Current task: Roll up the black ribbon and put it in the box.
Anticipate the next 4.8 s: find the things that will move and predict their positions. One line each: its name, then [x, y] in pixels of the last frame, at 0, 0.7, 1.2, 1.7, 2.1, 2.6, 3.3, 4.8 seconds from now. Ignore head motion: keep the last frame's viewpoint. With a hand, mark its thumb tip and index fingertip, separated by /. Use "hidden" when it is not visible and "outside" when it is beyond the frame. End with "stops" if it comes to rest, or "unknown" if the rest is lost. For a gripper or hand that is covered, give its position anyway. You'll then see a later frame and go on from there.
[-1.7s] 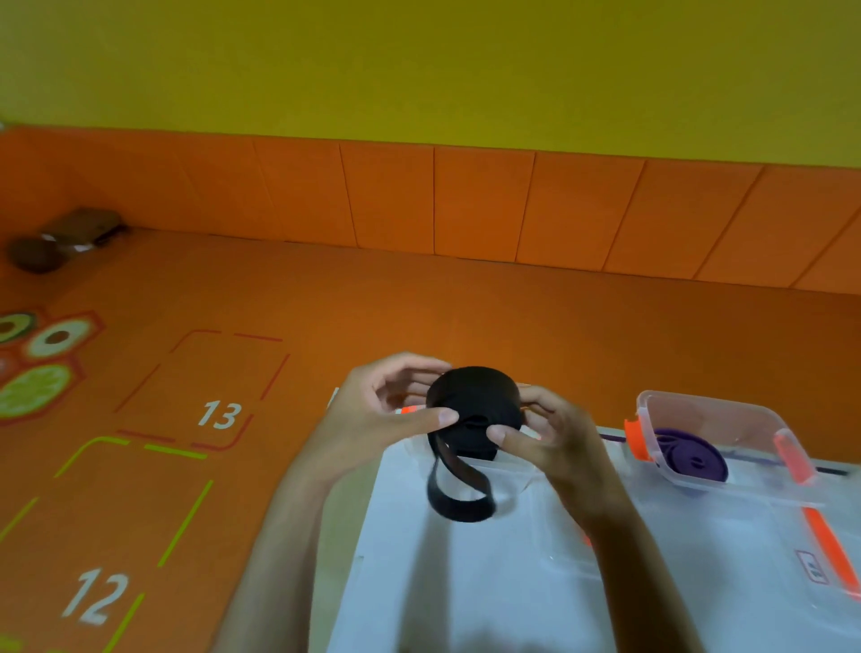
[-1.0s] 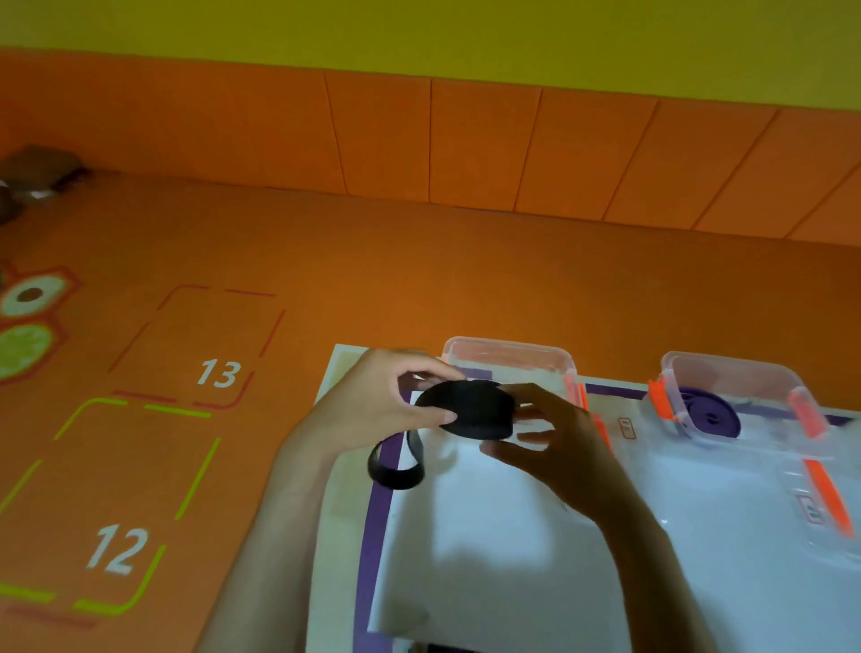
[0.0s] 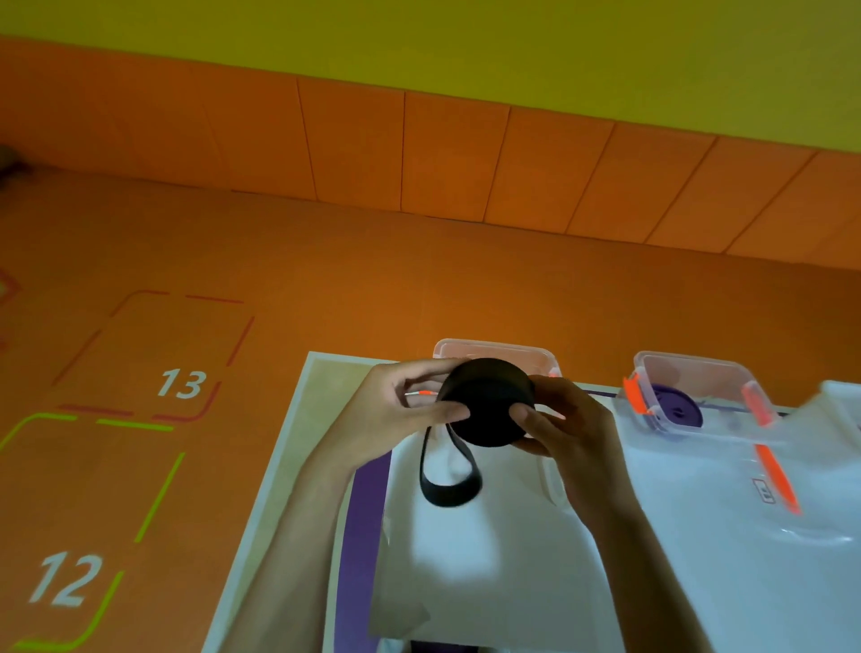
black ribbon roll: [487, 401] [544, 362] [585, 368] [598, 410] [590, 407] [559, 401] [527, 408] [480, 407]
left hand: [465, 403]/[469, 356] [563, 365]/[551, 350] [655, 362]/[635, 358] [672, 399]/[645, 387] [650, 396]/[641, 384] [580, 400]/[574, 392] [502, 392]/[498, 398] [475, 384]/[472, 375]
right hand: [515, 399]/[521, 378] [632, 360]/[625, 341] [698, 383]/[695, 363] [729, 413]/[704, 374] [692, 416]/[690, 391] [618, 391]/[633, 379] [552, 395]/[559, 378] [509, 396]/[510, 388]

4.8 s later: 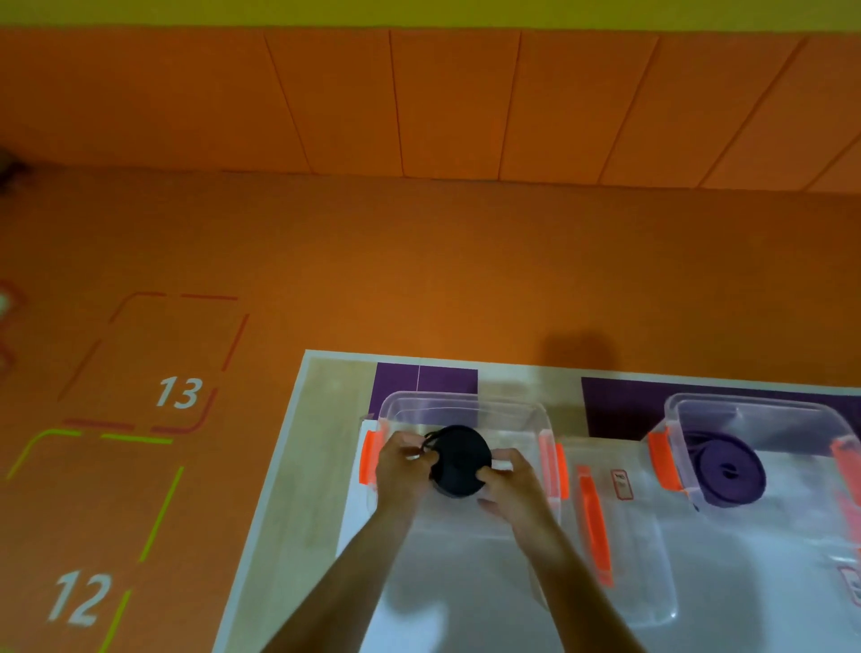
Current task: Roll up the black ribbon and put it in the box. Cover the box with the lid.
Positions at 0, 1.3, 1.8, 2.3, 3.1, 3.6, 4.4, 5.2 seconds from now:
clear lid with orange handle: [596, 525] [596, 525] [596, 525] [592, 517] outside [540, 525] [463, 464] [464, 457]
left hand: [434, 457]/[428, 448] [421, 487]/[427, 463] [427, 574]/[439, 513] [440, 596]/[443, 520] [416, 601]/[440, 525] [359, 518]/[379, 509] [393, 474]/[358, 460] [386, 470]/[377, 458]
right hand: [480, 474]/[484, 458] [497, 496]/[495, 480] [589, 601]/[593, 578] [600, 547]/[616, 524] outside [542, 579]/[564, 548] [537, 447]/[544, 452] [545, 442]/[560, 439]

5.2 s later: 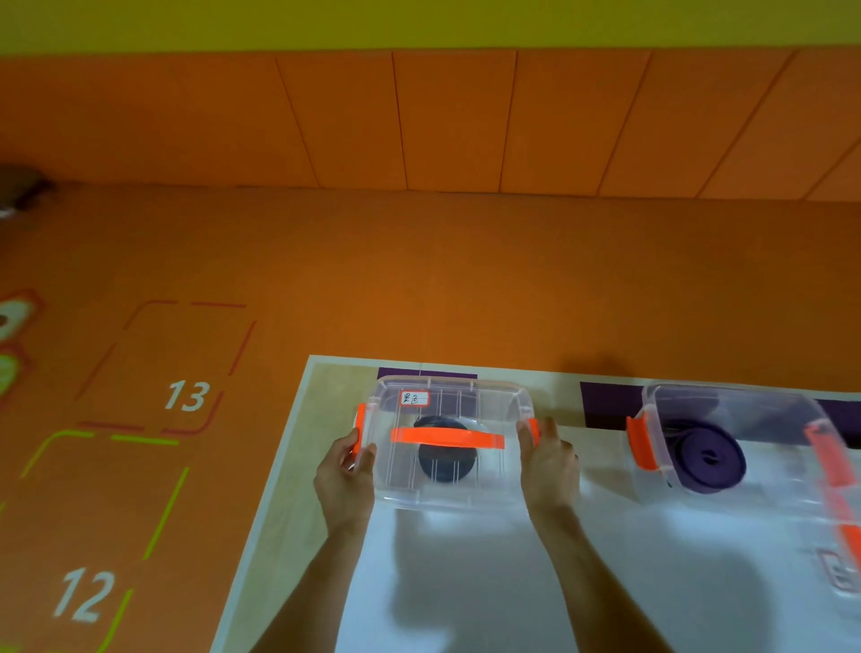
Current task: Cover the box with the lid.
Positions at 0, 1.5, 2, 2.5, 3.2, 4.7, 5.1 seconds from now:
clear lid with orange handle: [845, 555] [845, 555] [845, 555] [845, 555] [858, 555] [751, 445] [730, 443]
left hand: [374, 448]/[365, 437] [420, 587]/[430, 537] outside/[587, 616] [709, 558]/[715, 503] [709, 552]/[727, 488] [695, 461]/[657, 425] [665, 459]/[633, 445]
right hand: [524, 422]/[540, 421] [594, 551]/[592, 525] outside/[759, 645] outside outside [784, 459]/[760, 433] [817, 445]/[822, 406]

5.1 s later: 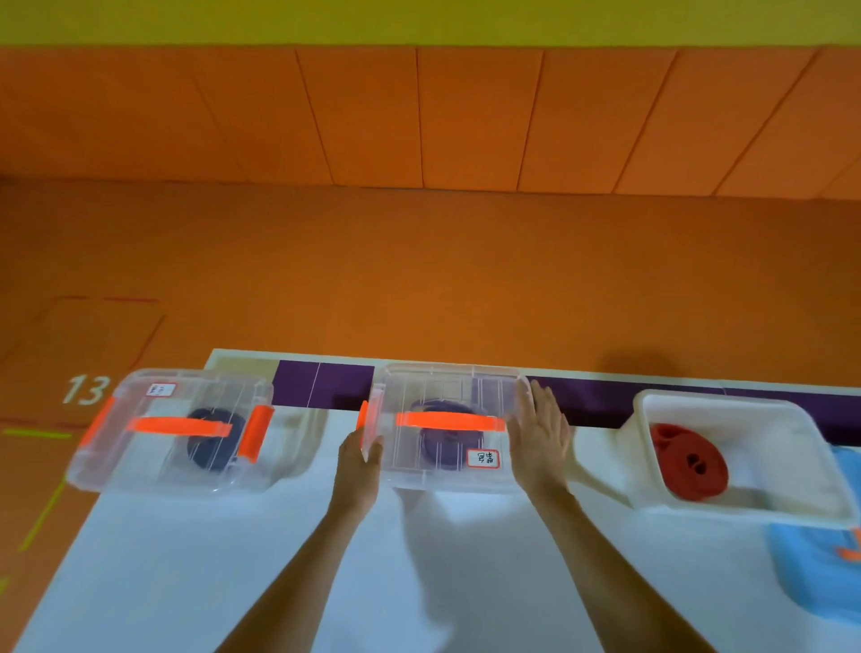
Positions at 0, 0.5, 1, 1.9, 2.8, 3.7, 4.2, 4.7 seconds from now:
blue lid with orange handle: [831, 552] [831, 552] [831, 552] [831, 552] [831, 552] outside [752, 466] [733, 458]
left hand: [378, 437]/[366, 425] [379, 440]/[365, 420] [383, 412]/[367, 397] [416, 455]/[419, 415] [679, 507]/[696, 449] [715, 556]/[706, 489] [703, 463]/[671, 437] [670, 454]/[641, 429]
right hand: [513, 422]/[524, 386] [527, 413]/[529, 420] [525, 418]/[538, 421] [570, 492]/[574, 467] outside outside [801, 458]/[791, 458] [838, 475]/[838, 440]

